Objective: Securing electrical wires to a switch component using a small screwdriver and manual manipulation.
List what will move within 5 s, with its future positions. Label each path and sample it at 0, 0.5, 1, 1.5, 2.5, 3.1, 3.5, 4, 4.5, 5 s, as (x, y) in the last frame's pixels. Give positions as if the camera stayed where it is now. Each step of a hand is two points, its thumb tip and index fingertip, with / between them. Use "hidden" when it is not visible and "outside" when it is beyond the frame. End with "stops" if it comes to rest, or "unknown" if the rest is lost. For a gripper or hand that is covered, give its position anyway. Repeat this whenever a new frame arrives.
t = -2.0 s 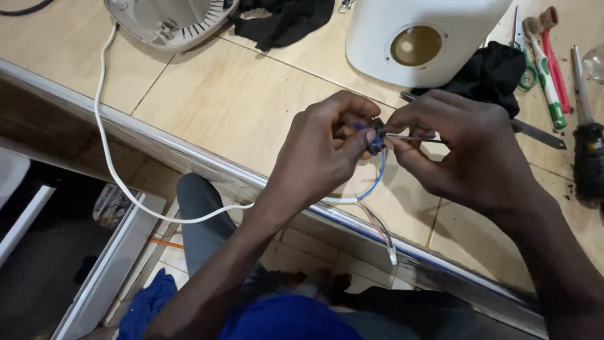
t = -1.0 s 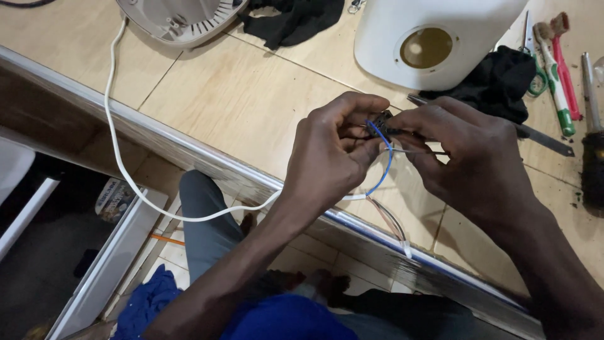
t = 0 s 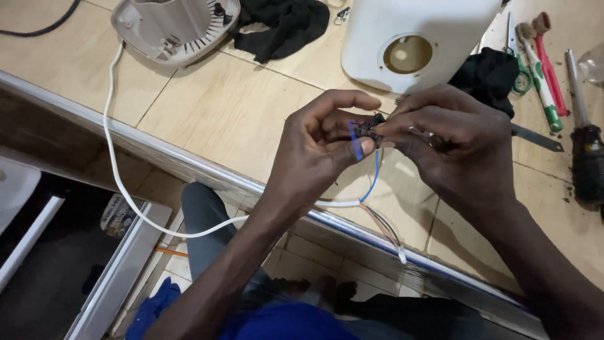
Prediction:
black switch with attached wires: (370, 129) (378, 133) (382, 132) (385, 129) (382, 156) (378, 161) (374, 162) (372, 151) (379, 150) (372, 142)
long thin metal needle tool: (429, 136) (478, 110) (512, 90) (510, 96) (476, 111) (452, 102) (456, 103) (465, 105) (475, 101) (472, 121)
left hand: (378, 143)/(377, 106) (367, 144)/(371, 129) (373, 146)/(362, 128) (366, 146)/(375, 134) (361, 160)/(381, 148) (362, 159)/(378, 148) (360, 156)/(376, 148) (359, 151)/(374, 141) (373, 154)/(373, 136) (368, 154)/(363, 137)
right hand: (380, 133)/(381, 123) (463, 84)/(437, 94) (550, 63)/(499, 84) (439, 101)/(485, 86) (408, 139)/(424, 123) (396, 132)/(414, 128) (406, 139)/(417, 135) (398, 137)/(405, 131) (402, 135)/(401, 143) (395, 144)/(404, 137)

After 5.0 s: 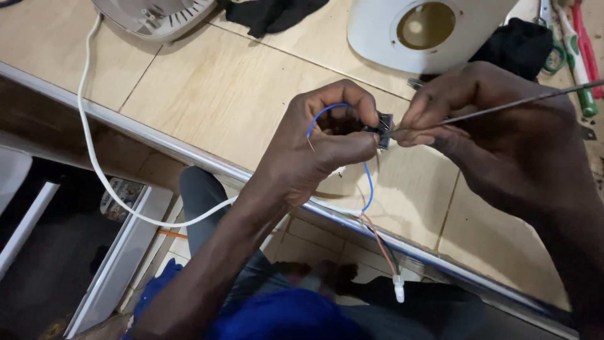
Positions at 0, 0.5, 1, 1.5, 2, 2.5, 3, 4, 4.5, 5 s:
black switch with attached wires: (382, 130) (394, 150) (388, 140) (388, 126) (379, 119) (371, 115) (372, 116) (372, 106) (366, 112) (380, 126)
long thin metal needle tool: (505, 107) (495, 90) (512, 105) (513, 132) (488, 169) (440, 227) (467, 211) (479, 180) (467, 126) (456, 74)
left hand: (377, 145)/(372, 124) (388, 158)/(389, 142) (381, 154)/(380, 131) (376, 144)/(379, 124) (370, 143)/(358, 131) (371, 141)/(350, 132) (370, 145)/(359, 137) (369, 134)/(346, 129) (366, 140)/(344, 98) (382, 144)/(360, 105)
right hand: (409, 133)/(420, 125) (423, 141)/(420, 133) (439, 125)/(448, 128) (424, 116)/(458, 124) (413, 131)/(406, 158) (398, 180)/(394, 152) (422, 191)/(407, 148) (441, 160)/(428, 156) (455, 91)/(428, 79) (395, 137)/(398, 119)

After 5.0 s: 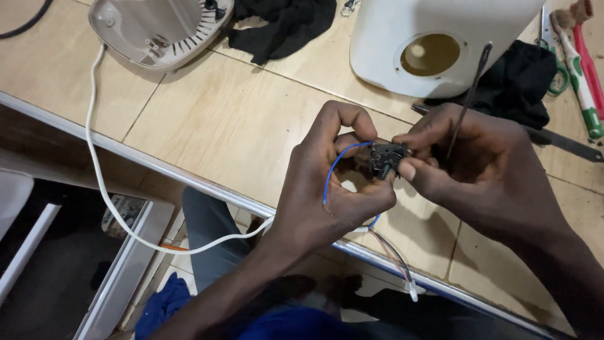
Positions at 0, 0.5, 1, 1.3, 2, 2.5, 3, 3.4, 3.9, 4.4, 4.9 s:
black switch with attached wires: (388, 160) (381, 160) (379, 156) (377, 153) (378, 158) (374, 157) (371, 152) (374, 151) (377, 152) (378, 153) (381, 156)
long thin metal needle tool: (464, 109) (456, 117) (447, 108) (450, 107) (451, 104) (476, 107) (406, 159) (407, 162) (399, 180) (417, 161) (411, 153)
left hand: (391, 180)/(368, 142) (391, 180)/(365, 144) (392, 174)/(382, 145) (391, 166)/(379, 145) (389, 166)/(383, 145) (382, 171)/(379, 145) (382, 168)/(381, 134) (356, 162)/(380, 135) (369, 165)/(380, 139) (377, 157)/(386, 137) (379, 162)/(385, 142)
right hand: (403, 169)/(405, 150) (396, 169)/(400, 150) (398, 164)/(397, 147) (395, 164)/(397, 146) (405, 158)/(392, 151) (431, 136)/(419, 127) (395, 161)/(388, 158) (374, 170)/(389, 156) (401, 161)/(388, 158) (404, 159)/(389, 149) (398, 159)/(412, 167)

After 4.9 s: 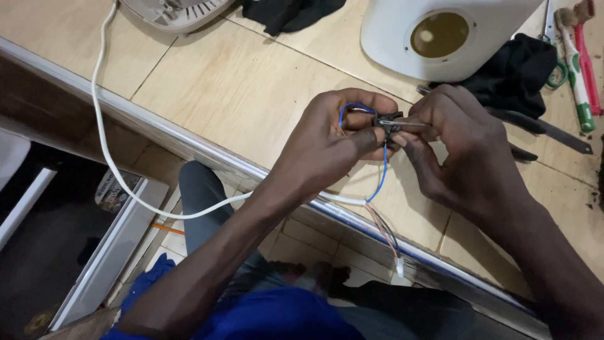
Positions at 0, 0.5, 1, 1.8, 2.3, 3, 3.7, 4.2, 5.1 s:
black switch with attached wires: (388, 127) (389, 124) (386, 121) (385, 121) (389, 118) (408, 109) (411, 113) (409, 117) (401, 110)
long thin metal needle tool: (417, 125) (426, 114) (428, 122) (415, 140) (446, 119) (500, 83) (495, 74) (502, 76) (535, 118)
left hand: (386, 131)/(393, 113) (381, 131)/(394, 108) (381, 123)/(392, 105) (382, 126)/(391, 104) (392, 132)/(393, 105) (412, 131)/(396, 128) (413, 127)/(398, 124) (415, 137)/(408, 123) (402, 130)/(390, 118)
right hand: (403, 130)/(417, 138) (409, 124)/(403, 116) (403, 121)/(402, 111) (402, 122)/(401, 117) (403, 124)/(404, 112) (407, 126)/(431, 106) (420, 126)/(416, 103) (413, 132)/(419, 107) (446, 116)/(435, 110)

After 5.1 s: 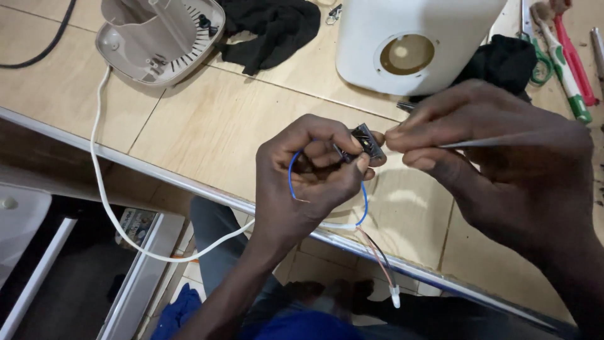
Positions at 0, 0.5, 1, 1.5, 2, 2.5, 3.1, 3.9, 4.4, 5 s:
black switch with attached wires: (364, 144) (365, 144) (364, 150) (358, 149) (350, 152) (341, 154) (345, 148) (359, 148) stops
long thin metal needle tool: (491, 141) (485, 170) (468, 239) (483, 222) (463, 229) (458, 221) (428, 198) (390, 167) (387, 162) (399, 151)
left hand: (368, 162)/(354, 152) (362, 169)/(357, 158) (358, 182)/(356, 167) (366, 164)/(343, 158) (361, 172)/(351, 137) (353, 169)/(342, 141) (355, 165)/(347, 138) (350, 163)/(362, 137) (358, 161)/(362, 134) (350, 158)/(361, 132)
right hand: (406, 146)/(396, 140) (401, 163)/(426, 159) (390, 198)/(382, 184) (426, 195)/(391, 158) (401, 190)/(398, 184) (403, 188)/(382, 158) (422, 143)/(403, 162) (389, 154)/(372, 150) (387, 159)/(383, 152) (372, 153)/(384, 157)

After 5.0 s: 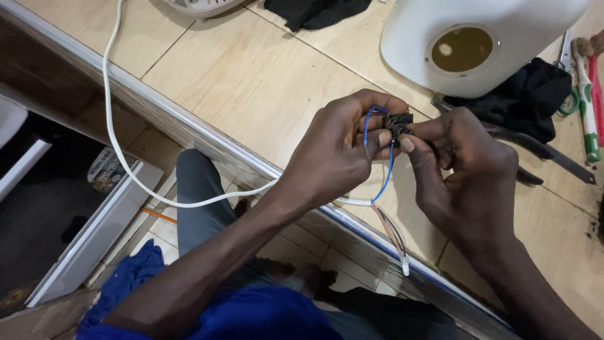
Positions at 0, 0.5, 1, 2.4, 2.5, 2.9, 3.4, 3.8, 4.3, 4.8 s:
black switch with attached wires: (398, 127) (403, 129) (411, 131) (410, 128) (408, 129) (403, 125) (398, 124) (396, 121) (393, 119) (400, 120)
long thin metal needle tool: (440, 139) (459, 130) (495, 98) (517, 176) (509, 186) (483, 207) (463, 224) (446, 214) (454, 185) (475, 203)
left hand: (386, 136)/(405, 113) (403, 140)/(401, 117) (402, 136)/(403, 120) (412, 152)/(393, 146) (409, 154)/(393, 148) (404, 150)/(388, 145) (396, 144)/(378, 144) (399, 141)/(382, 137) (406, 131)/(377, 133) (408, 135)/(381, 130)
right hand: (410, 137)/(421, 143) (418, 148)/(407, 140) (417, 139)/(423, 122) (430, 152)/(477, 157) (433, 163)/(461, 162) unknown

